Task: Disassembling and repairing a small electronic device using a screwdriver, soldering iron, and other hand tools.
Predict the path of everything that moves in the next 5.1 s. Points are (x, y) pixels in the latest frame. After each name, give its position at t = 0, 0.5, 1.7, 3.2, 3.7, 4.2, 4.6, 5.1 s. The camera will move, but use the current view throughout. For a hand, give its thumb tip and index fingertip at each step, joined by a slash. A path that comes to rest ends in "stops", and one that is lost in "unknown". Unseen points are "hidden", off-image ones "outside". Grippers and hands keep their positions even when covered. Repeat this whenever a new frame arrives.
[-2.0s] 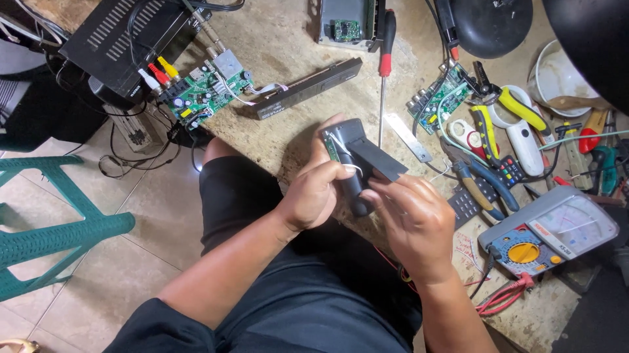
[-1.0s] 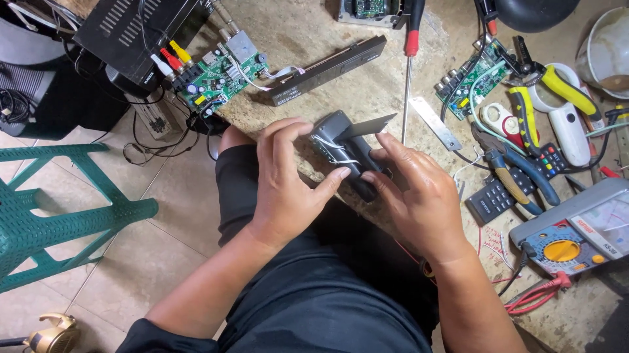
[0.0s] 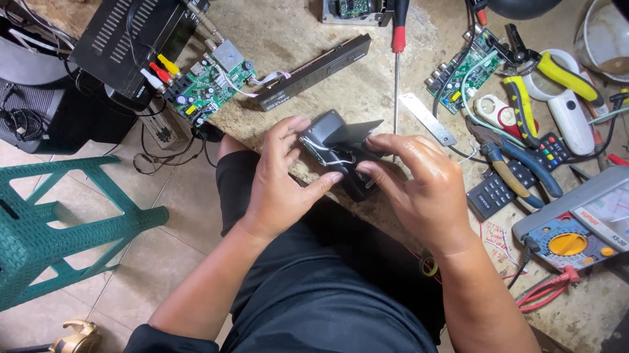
white marker pen with red end: hidden hidden outside outside outside (512, 300) (410, 253) (473, 191)
translucent pink marker cap: hidden hidden outside outside outside (463, 288) (347, 253) (298, 155)
left hand: (342, 177)/(301, 118) (338, 176)/(299, 109) (291, 181)/(285, 210) (268, 178)/(250, 167) (274, 191)/(239, 178) (344, 293)/(350, 239) (334, 262)/(340, 258) (322, 163)/(294, 162)
right hand: (360, 162)/(370, 139) (353, 174)/(362, 174) (625, 308)/outside outside unknown

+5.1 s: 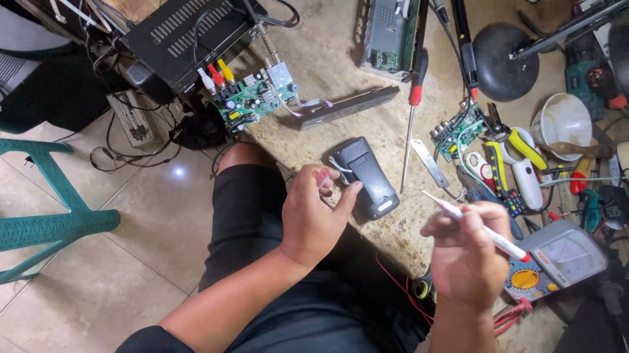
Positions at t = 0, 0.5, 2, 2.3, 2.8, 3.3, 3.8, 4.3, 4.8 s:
white marker pen with red end: (479, 227) (444, 186) (429, 180) stops
translucent pink marker cap: (323, 177) (334, 177) (335, 170) stops
left hand: (357, 187)/(331, 182) (369, 166)/(347, 190) stops
right hand: (473, 217)/(468, 209) (417, 177)/(423, 164) (396, 173)/(402, 164) stops

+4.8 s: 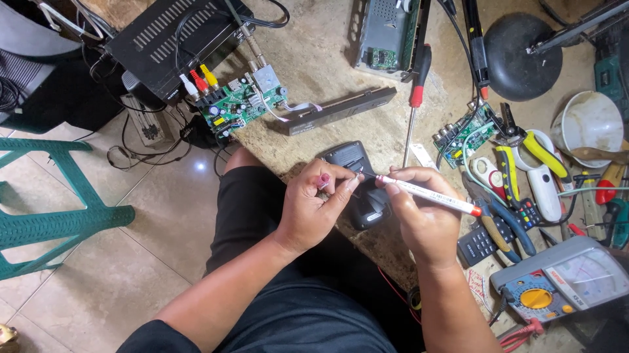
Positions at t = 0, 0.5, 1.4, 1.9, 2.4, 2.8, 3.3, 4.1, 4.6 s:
black handheld device with flip cover and white wires: (358, 184) (358, 184) (358, 184) (358, 184) (358, 184) (358, 184) (356, 190) (366, 194) (366, 192)
white marker pen with red end: (425, 193) (447, 230) (424, 317) outside hidden hidden hidden hidden hidden
translucent pink marker cap: (322, 180) (308, 192) (378, 283) outside hidden hidden hidden hidden hidden
left hand: (358, 178)/(332, 199) (340, 193)/(316, 207) (391, 279)/(369, 274) (424, 291)/(432, 280) (330, 214)/(323, 214) (348, 210)/(347, 203) (349, 203)/(341, 202) (361, 187)/(367, 182) (359, 175)/(362, 172)
right hand: (384, 186)/(392, 177) (405, 217)/(402, 201) (388, 302)/(394, 287) outside unknown

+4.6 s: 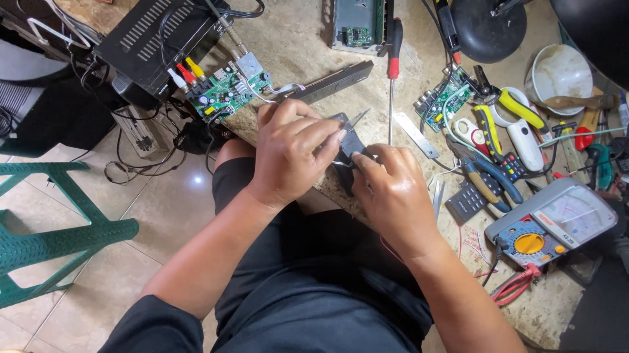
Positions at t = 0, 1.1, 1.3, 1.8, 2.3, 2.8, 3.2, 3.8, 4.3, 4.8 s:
left hand: (337, 131)/(340, 129) (335, 132)/(341, 121) (331, 129)/(337, 117) (328, 129)/(331, 130) (327, 133)/(334, 129) (340, 141)/(351, 126) (331, 148)/(337, 128) (326, 143)/(325, 139) (326, 147)/(323, 147) (328, 145)/(323, 147)
right hand: (356, 169)/(355, 157) (351, 169)/(346, 158) (351, 164)/(347, 153) (350, 163)/(347, 151) (342, 171)/(343, 155) (344, 170)/(344, 155) (342, 170)/(344, 154) (345, 163)/(350, 150) (344, 164)/(348, 150) (341, 166)/(347, 152)

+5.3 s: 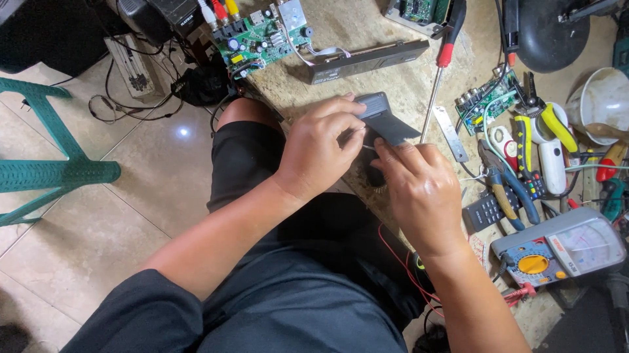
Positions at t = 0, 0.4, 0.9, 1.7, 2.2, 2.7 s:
left hand: (361, 128)/(360, 130) (357, 125)/(357, 125) (358, 128)/(361, 127) (363, 122)/(361, 123) (355, 124)/(356, 124) (364, 144)/(362, 143)

